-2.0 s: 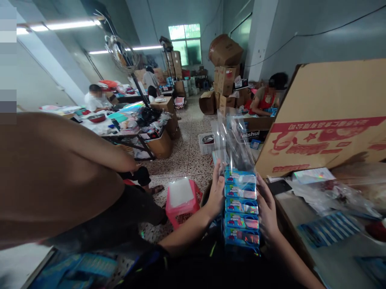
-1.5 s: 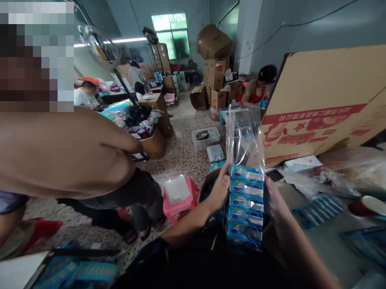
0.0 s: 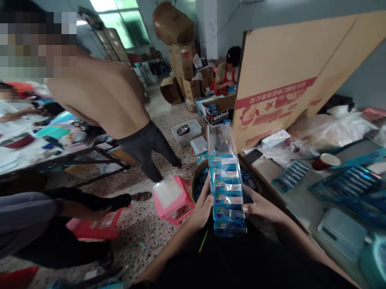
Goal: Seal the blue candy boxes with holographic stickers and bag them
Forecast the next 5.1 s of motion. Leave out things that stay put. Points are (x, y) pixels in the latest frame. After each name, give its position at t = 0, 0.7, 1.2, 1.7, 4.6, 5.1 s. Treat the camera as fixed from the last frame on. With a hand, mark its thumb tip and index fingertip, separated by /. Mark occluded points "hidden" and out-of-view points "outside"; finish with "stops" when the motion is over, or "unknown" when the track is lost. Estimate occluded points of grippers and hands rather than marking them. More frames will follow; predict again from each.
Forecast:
bagged card of blue candy boxes: (228, 197) (229, 191) (227, 186) (227, 183) hidden hidden
clear plastic bag: (168, 192) (168, 192) (168, 192) (168, 192) (168, 192) (157, 188)
left hand: (211, 195)/(212, 174) (216, 196)/(218, 176) (214, 199)/(215, 178) (220, 224)/(215, 186) unknown

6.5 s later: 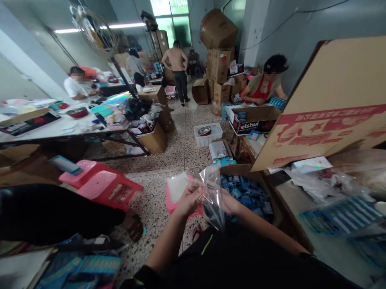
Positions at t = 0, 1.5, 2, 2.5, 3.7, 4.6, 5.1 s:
clear plastic bag: (210, 195) (258, 186) (293, 199) (277, 202) (231, 214) (339, 227) (351, 221)
left hand: (202, 188)/(202, 189) (268, 213)/(280, 214) (294, 242)/(305, 245) (259, 223)/(272, 227) (224, 210)/(232, 209) (338, 223)/(348, 226) (334, 212)/(351, 214)
right hand: (213, 193)/(207, 185) (262, 203)/(260, 194) (301, 198)/(297, 185) (260, 197)/(251, 189) (235, 215)/(228, 208) outside outside

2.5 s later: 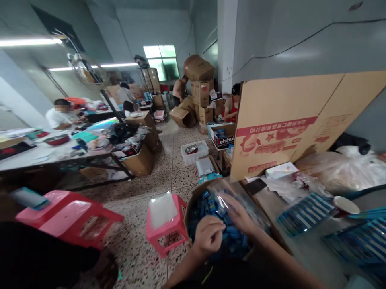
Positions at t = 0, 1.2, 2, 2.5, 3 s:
clear plastic bag: (236, 207) (195, 224) (288, 224) (292, 215) (279, 210)
card of blue candy boxes: (359, 243) (359, 243) (359, 243) outside outside
left hand: (219, 229)/(227, 229) (190, 221)/(198, 219) (288, 220)/(294, 221) (279, 208)/(288, 207) (273, 206)/(278, 203)
right hand: (225, 205)/(218, 199) (196, 223)/(193, 218) (376, 251)/(354, 242) (384, 261)/(356, 239) outside/(370, 240)

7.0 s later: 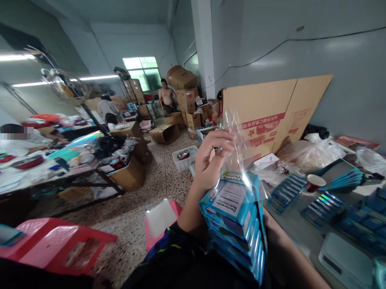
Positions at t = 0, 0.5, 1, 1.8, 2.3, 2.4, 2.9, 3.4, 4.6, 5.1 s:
clear plastic bag: (234, 153) (234, 158) (230, 163) (229, 163) (229, 163) (231, 158) (245, 163) (256, 164) (251, 161) (251, 159)
card of blue candy boxes: hidden (238, 229) (239, 224) (238, 227) (241, 227) (242, 225) (257, 230) (255, 231) (247, 220) (246, 212)
left hand: (224, 149)/(230, 153) (234, 157)/(236, 154) (224, 178)/(227, 181) (224, 180)/(230, 186) (233, 189)/(235, 188) (233, 189)/(233, 188) (251, 186)/(253, 189) (255, 183)/(255, 184) (254, 182)/(255, 184) (243, 179)/(246, 178)

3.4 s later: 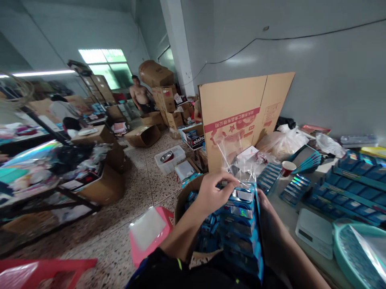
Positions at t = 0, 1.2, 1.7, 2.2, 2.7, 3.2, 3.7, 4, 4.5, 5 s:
clear plastic bag: (236, 162) (232, 160) (232, 158) (232, 160) (234, 164) (229, 161) (231, 159) (231, 154) (221, 163) (223, 165)
card of blue candy boxes: (241, 228) (233, 219) (232, 211) (232, 212) (230, 216) (231, 215) (235, 214) (236, 211) (229, 216) (229, 217)
left hand: (237, 182)/(236, 183) (236, 180)/(237, 182) (226, 179)/(228, 177) (220, 178)/(222, 174) (224, 170)/(225, 172) (220, 184)/(225, 181) (229, 182)/(234, 180) (234, 194)/(239, 194) (214, 184)/(216, 167) (224, 189)/(214, 170)
right hand: (258, 198)/(247, 190) (244, 188)/(238, 186) (244, 187)/(240, 186) (245, 190)/(243, 187) (246, 193)/(245, 189) (246, 192)/(244, 187) (246, 190)/(244, 186) (248, 191)/(245, 186) (248, 189)/(241, 191) (236, 179)/(231, 172)

